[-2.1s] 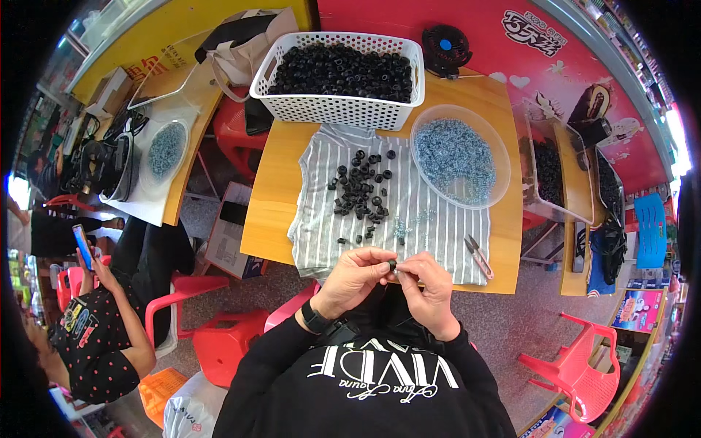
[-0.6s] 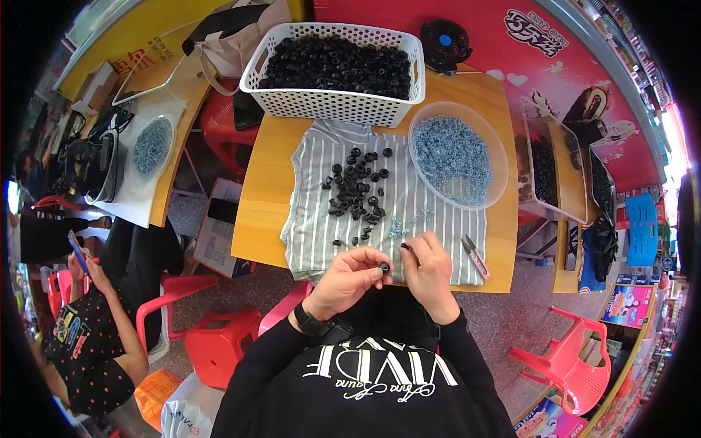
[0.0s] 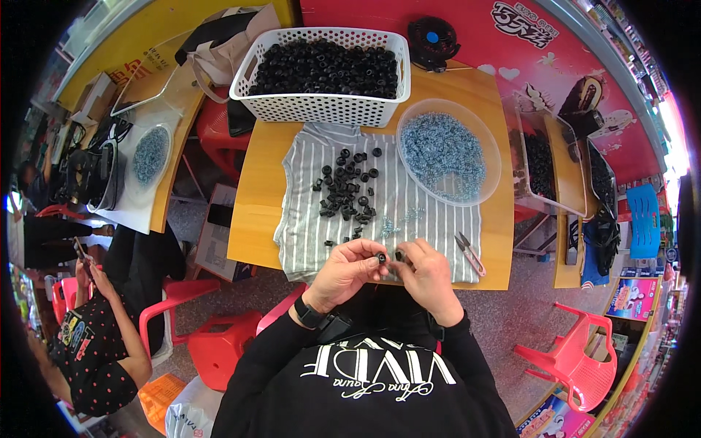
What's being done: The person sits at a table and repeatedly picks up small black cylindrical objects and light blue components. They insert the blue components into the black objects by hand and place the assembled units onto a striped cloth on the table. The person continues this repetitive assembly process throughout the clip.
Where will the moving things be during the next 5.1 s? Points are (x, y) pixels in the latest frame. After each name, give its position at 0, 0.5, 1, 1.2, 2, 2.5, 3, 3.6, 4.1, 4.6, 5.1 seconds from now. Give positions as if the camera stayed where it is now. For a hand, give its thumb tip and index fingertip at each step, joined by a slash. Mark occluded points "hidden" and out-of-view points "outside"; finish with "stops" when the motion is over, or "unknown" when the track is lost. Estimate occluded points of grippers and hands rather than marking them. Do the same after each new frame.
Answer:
small black cylindrical piece: (381, 257) (384, 260) (378, 255) (381, 257) (385, 267) (383, 268) (384, 268) (382, 271) (387, 278) hidden hidden
tiny light blue component: hidden (399, 260) (394, 260) (390, 262) (388, 270) hidden hidden hidden hidden hidden hidden
left hand: (374, 260)/(383, 251) (377, 263)/(386, 250) (371, 257)/(382, 247) (374, 259)/(384, 249) (378, 267)/(386, 257) (376, 267)/(386, 261) (376, 266)/(384, 260) (374, 269)/(381, 266) (382, 274)/(398, 252) (381, 278)/(395, 259) (385, 259)/(397, 249)
right hand: (399, 262)/(401, 252) (402, 265)/(402, 260) (396, 265)/(397, 263) (394, 265)/(394, 261) (392, 267)/(392, 267) (384, 275)/(390, 271) (388, 275)/(389, 268) (383, 280)/(388, 275) (383, 290)/(378, 271) (378, 291)/(377, 276) (393, 271)/(392, 255)

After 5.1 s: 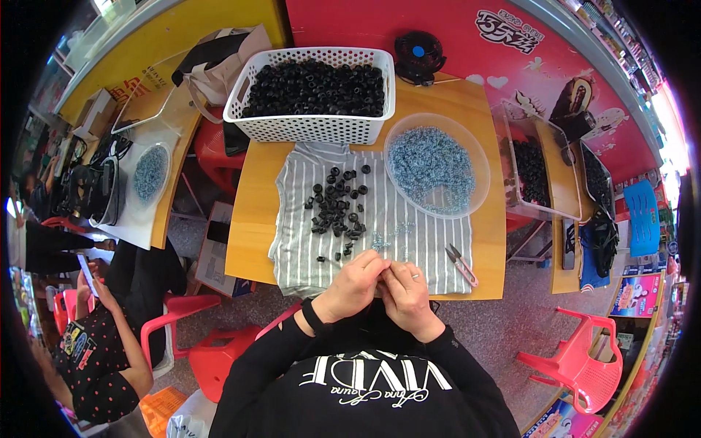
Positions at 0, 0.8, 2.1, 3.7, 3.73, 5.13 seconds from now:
small black cylindrical piece: (337, 256) hidden (361, 266) hidden hidden hidden
left hand: (377, 275)/(387, 265) (378, 277)/(386, 262) (364, 271)/(363, 260) (381, 264)/(379, 266) (381, 263)/(378, 267) (377, 261)/(381, 260)
right hand: (385, 286)/(383, 270) (384, 286)/(386, 276) (392, 253)/(395, 248) (394, 270)/(392, 262) (394, 270)/(392, 262) (392, 263)/(394, 256)

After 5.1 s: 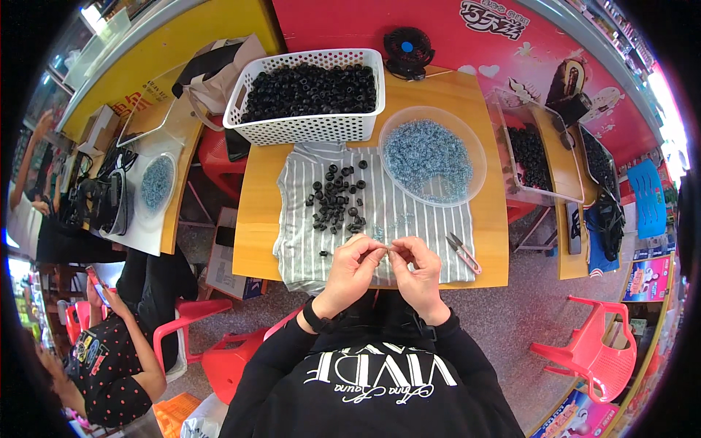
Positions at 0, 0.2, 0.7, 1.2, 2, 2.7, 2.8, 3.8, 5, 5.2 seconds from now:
small black cylindrical piece: hidden hidden hidden hidden hidden (370, 259) (374, 263) (299, 272) (372, 271) (373, 272)
tiny light blue component: (388, 249) (387, 247) (388, 248) (390, 243) (382, 246) (389, 259) (384, 262) hidden hidden hidden
left hand: (379, 251)/(383, 250) (380, 250)/(384, 248) (382, 252)/(386, 249) (383, 244)/(385, 245) (376, 245)/(383, 251) (369, 267)/(370, 254) (374, 272)/(374, 259) (296, 280)/(297, 262) (364, 275)/(370, 264) (365, 276)/(371, 265)
right hand: (393, 252)/(395, 245) (389, 253)/(392, 242) (390, 255)/(392, 241) (394, 255)/(394, 245) (387, 252)/(387, 246) (395, 265)/(395, 259) (390, 267)/(389, 263) (338, 266)/(340, 261) (382, 274)/(381, 272) (382, 274)/(382, 273)

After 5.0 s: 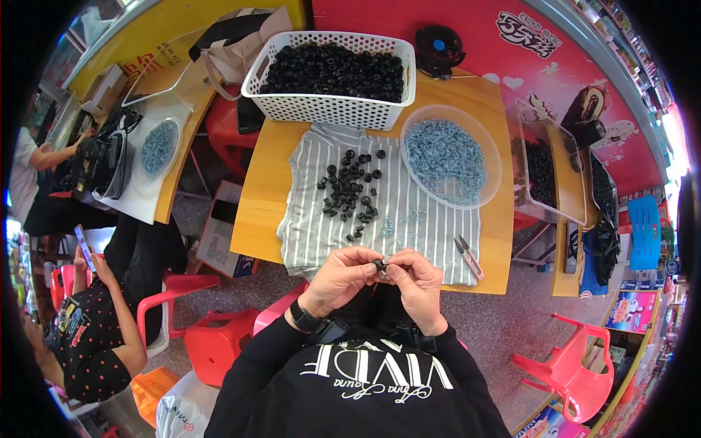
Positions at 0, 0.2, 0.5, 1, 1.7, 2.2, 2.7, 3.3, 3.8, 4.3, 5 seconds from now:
left hand: (370, 267)/(378, 256) (371, 268)/(379, 258) (372, 269)/(380, 259) (372, 271)/(380, 263) (373, 272)/(377, 268) (373, 275)/(375, 273) (373, 262)/(379, 255) (375, 267)/(378, 265) (370, 275)/(380, 248) (353, 261)/(358, 246) (359, 238)/(357, 229)
right hand: (389, 268)/(389, 265) (389, 268)/(389, 267) (386, 270)/(388, 268) (381, 273)/(387, 273) (376, 281)/(373, 266) (374, 283)/(373, 274) (385, 270)/(380, 258) (388, 286)/(381, 266) (373, 283)/(370, 261) (494, 228)/(499, 215) (406, 260)/(409, 249)

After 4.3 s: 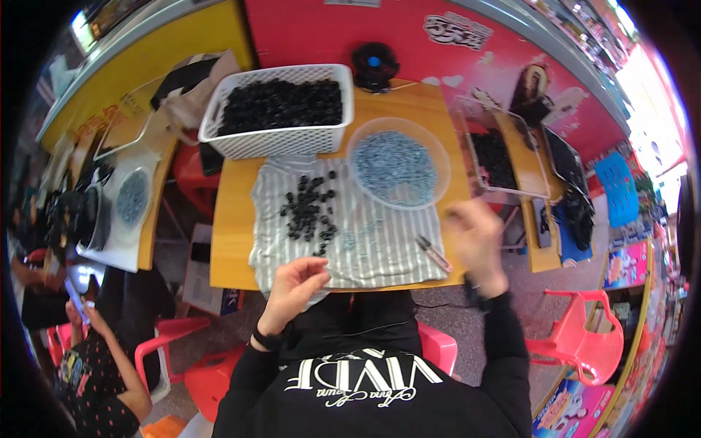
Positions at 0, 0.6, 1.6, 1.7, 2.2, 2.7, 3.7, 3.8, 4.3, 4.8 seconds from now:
tiny light blue component: hidden hidden hidden hidden hidden hidden (382, 259) (381, 259) (367, 266) (355, 275)
left hand: (325, 277)/(327, 262) (328, 255)/(324, 247) (317, 233)/(325, 216) (319, 229)/(329, 214) (324, 227)/(323, 215) (353, 274)/(358, 260) (338, 265)/(339, 252) (340, 270)/(342, 257) (342, 262)/(355, 255) (347, 269)/(363, 264)
right hand: (452, 222)/(454, 208) (375, 267)/(375, 257) (367, 265)/(372, 264) (367, 266)/(372, 264) (372, 267)/(375, 263) (372, 271)/(374, 268) (383, 262)/(386, 261) (382, 262)/(385, 261) (369, 271)/(370, 266) (358, 279)/(360, 275)

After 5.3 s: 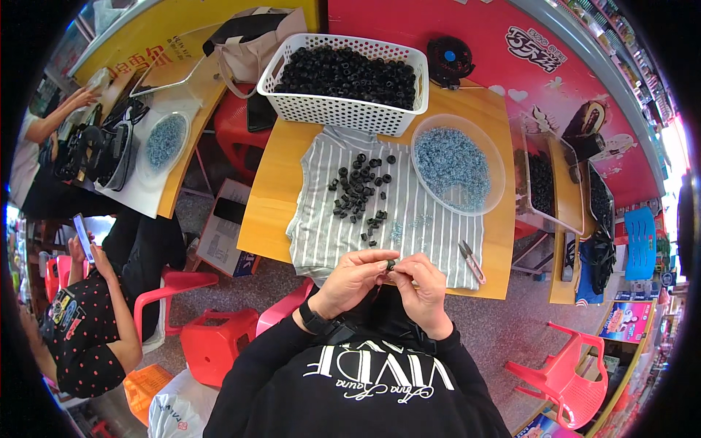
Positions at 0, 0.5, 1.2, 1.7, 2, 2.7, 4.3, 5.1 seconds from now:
small black cylindrical piece: (390, 265) (360, 266) (370, 255) (371, 256) (380, 257) (398, 261) (401, 274) (399, 258)
tiny light blue component: (391, 267) (361, 266) (370, 255) hidden hidden hidden hidden hidden
left hand: (381, 262)/(396, 256) (352, 266)/(366, 261) (361, 256)/(374, 250) (363, 256)/(374, 249) unknown
right hand: (392, 272)/(398, 269) (381, 261)/(388, 253) (393, 264)/(390, 257) (400, 266)/(402, 264) (402, 268)/(405, 262) (402, 267)/(405, 264) (388, 278)/(395, 266) (395, 268)/(404, 254)

